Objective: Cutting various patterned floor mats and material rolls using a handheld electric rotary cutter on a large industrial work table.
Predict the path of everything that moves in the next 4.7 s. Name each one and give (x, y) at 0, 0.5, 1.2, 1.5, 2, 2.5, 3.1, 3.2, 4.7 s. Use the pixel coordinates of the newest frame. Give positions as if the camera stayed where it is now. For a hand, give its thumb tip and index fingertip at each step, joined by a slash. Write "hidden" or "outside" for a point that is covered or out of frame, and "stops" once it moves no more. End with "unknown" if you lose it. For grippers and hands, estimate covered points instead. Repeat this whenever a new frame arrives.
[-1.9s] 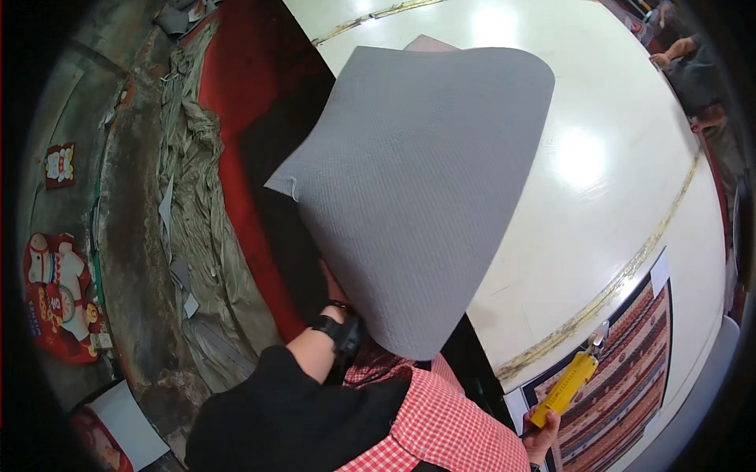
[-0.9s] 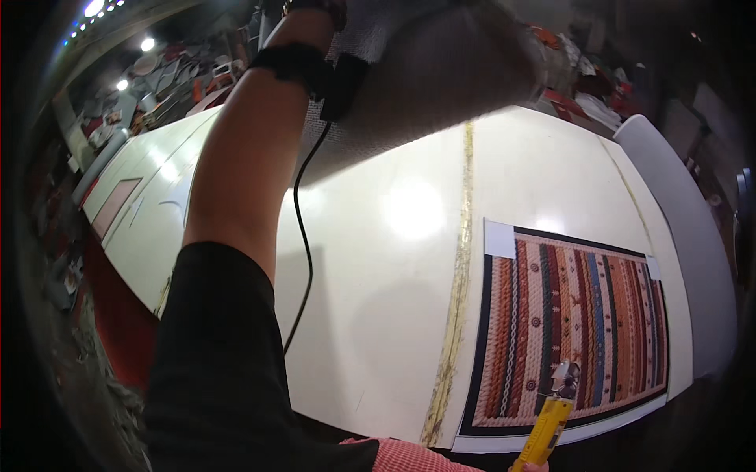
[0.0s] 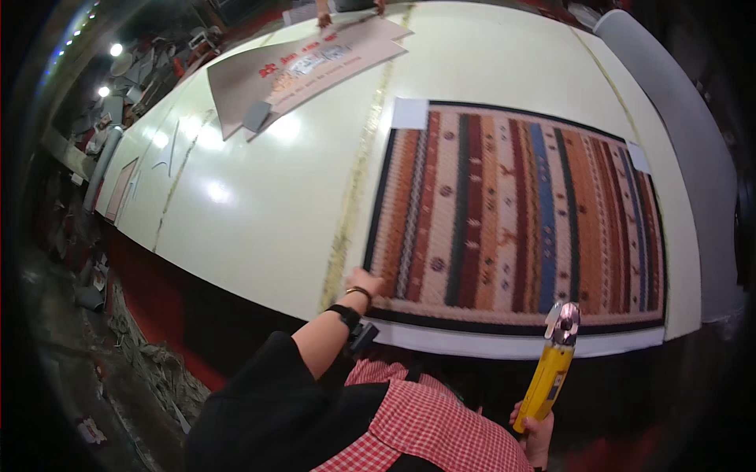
yellow electric rotary cutter: (548, 372) (609, 363) (672, 324) (673, 319) (671, 341) (664, 343) (645, 344) (644, 344) (550, 333)
multicolored striped mat: (520, 218) (529, 228) (545, 248) (554, 272) (566, 266) (576, 256) (565, 239) (565, 239) (521, 220)
long white edge strip: (514, 346) (520, 352) (538, 367) (530, 369) (535, 361) (558, 357) (564, 347) (563, 347) (550, 353)
left hand: (377, 281)/(358, 273) (442, 324)/(431, 342) (463, 356)/(464, 356) (599, 368)/(590, 364) (630, 366)/(624, 363) (631, 364)/(625, 363) (640, 366)/(636, 364) (640, 368)/(636, 365) (518, 388)/(502, 386)
right hand: (524, 419)/(526, 400) (604, 396)/(594, 375) (677, 348)/(671, 330) (685, 336)/(675, 323) (687, 348)/(678, 336) (681, 350)/(672, 338) (662, 355)/(654, 340) (660, 355)/(652, 340) (574, 347)/(562, 332)

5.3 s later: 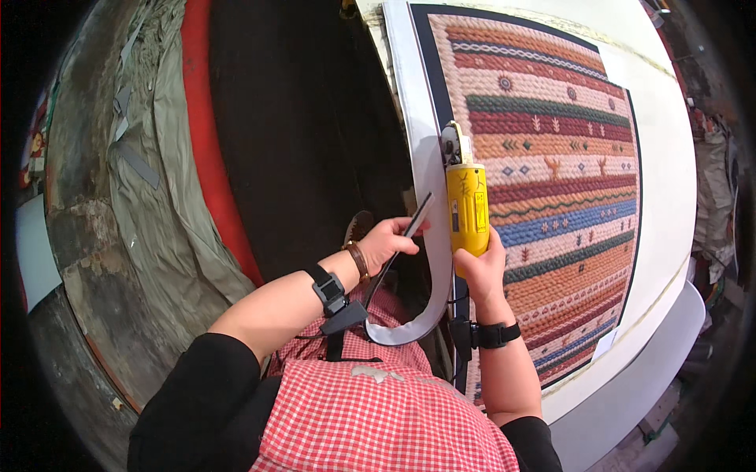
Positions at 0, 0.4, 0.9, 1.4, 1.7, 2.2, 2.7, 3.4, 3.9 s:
yellow electric rotary cutter: (467, 198) (456, 124) (436, 43) (480, 202) (505, 390) (499, 449) (479, 423) (494, 408) (509, 393)
multicolored striped mat: (546, 212) (546, 212) (546, 212) (546, 212) (546, 212) (493, 231) (491, 214) hidden hidden
long white edge strip: (439, 271) (433, 238) (408, 188) (114, 194) hidden hidden hidden hidden hidden
left hand: (417, 252)/(431, 228) (401, 258)/(421, 239) (379, 260)/(393, 238) (106, 265)/(84, 272) (364, 266)/(361, 257) (386, 285)/(375, 267) (441, 376)/(477, 374) unknown
right hand: (460, 257)/(470, 229) (453, 171)/(460, 152) (433, 76)/(438, 69) (482, 264)/(471, 220) (484, 426)/(491, 393) (479, 466)/(488, 447) (463, 444)/(475, 430) (475, 430)/(490, 417) (490, 417)/(503, 404)

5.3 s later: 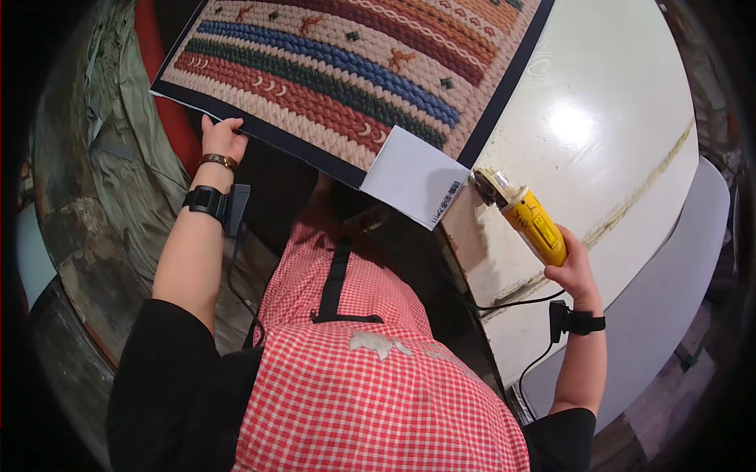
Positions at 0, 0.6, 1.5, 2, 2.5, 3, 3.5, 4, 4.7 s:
yellow electric rotary cutter: (529, 222) (518, 199) (445, 157) (527, 242) (550, 120) (569, 64) (568, 41) (551, 1) outside
multicolored striped mat: (372, 53) (376, 57) (385, 50) (348, 38) (354, 7) (346, 11) (343, 15) (341, 20) (345, 23)
left hand: (239, 120)/(211, 106) (241, 120)/(212, 106) (247, 118)/(221, 105) (191, 129)/(159, 112) outside (408, 13)/outside unknown
right hand: (550, 265)/(547, 229) (554, 241)/(545, 203) (508, 206)/(499, 165) (549, 284)/(544, 247) (549, 203)/(548, 183) (574, 155)/(573, 137) (577, 129)/(574, 109) (564, 90)/(560, 74) (561, 72)/(555, 60)

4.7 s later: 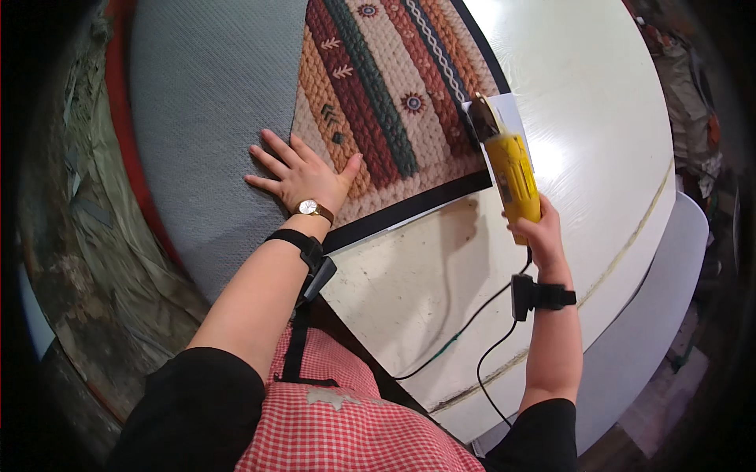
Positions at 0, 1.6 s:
yellow electric rotary cutter: (509, 172) (593, 320)
multicolored striped mat: (295, 118) (411, 36)
left hand: (350, 160)/(286, 135) (354, 207)/(402, 174)

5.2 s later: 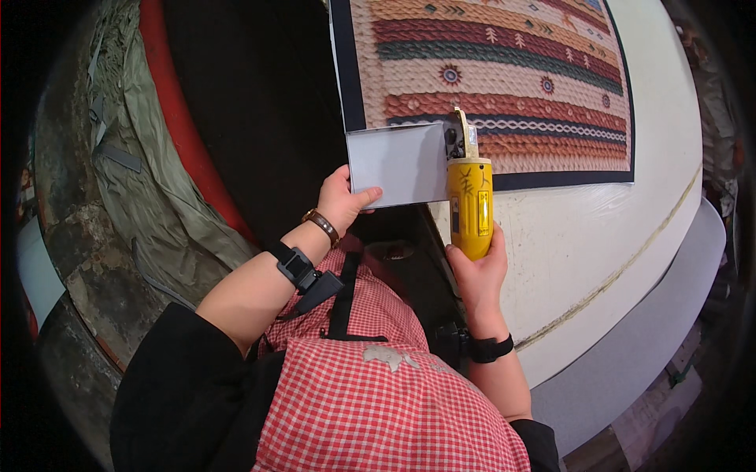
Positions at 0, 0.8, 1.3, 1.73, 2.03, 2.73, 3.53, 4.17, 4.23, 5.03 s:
yellow electric rotary cutter: (469, 196) (538, 285) (555, 277) (558, 280) (558, 280) (558, 280) (558, 280) (558, 280) (558, 280) (537, 274)
multicolored striped mat: (490, 65) (488, 43) (473, 37) (471, 30) (453, 22) (477, 12) (426, 15) outside outside hidden
white rectangular corner piece: (397, 165) (388, 164) (395, 170) (390, 162) (400, 180) hidden hidden hidden hidden hidden
left hand: (380, 190)/(373, 173) (355, 108)/(346, 110) (358, 111)/(363, 111) (341, 97)/(340, 94) (452, 103)/(476, 86) (333, 131)/(403, 106) outside unknown
right hand: (453, 245)/(481, 219) (515, 309)/(516, 293) (529, 286)/(540, 293) (421, 171)/(399, 159) (418, 183)/(411, 179) (305, 372)/(308, 372) (397, 124)/(459, 159) outside/(599, 14) unknown

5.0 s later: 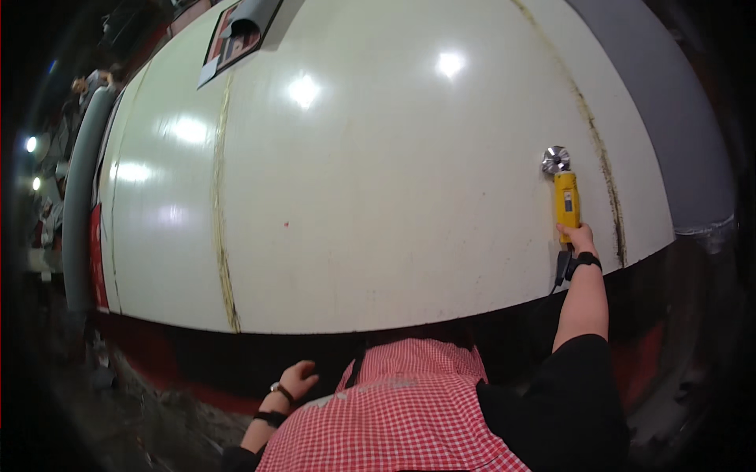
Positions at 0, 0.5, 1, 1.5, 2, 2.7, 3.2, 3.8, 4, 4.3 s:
yellow electric rotary cutter: (566, 198) (483, 331) (417, 342) hidden hidden hidden hidden hidden hidden hidden
large grey mat roll: (85, 189) (85, 189) (85, 189) (85, 189) (85, 189) (85, 189) (85, 189) (85, 189) (85, 189) (102, 262)
left hand: (318, 377)/(312, 363) (304, 392)/(302, 379) (320, 443)/(319, 436) (352, 445)/(352, 440) (328, 441)/(327, 437) (248, 423)/(247, 421) (122, 355)/(119, 352) (104, 305)/(108, 299) (120, 294)/(125, 285) (112, 313)/(116, 287)
right hand: (557, 228)/(567, 223) (486, 362)/(489, 342) (422, 365)/(427, 357) (482, 303)/(486, 296) (464, 335)/(463, 333) (304, 335)/(308, 334) (182, 328)/(190, 323) (201, 359)/(210, 354) (212, 377)/(220, 373) (242, 401)/(252, 397)

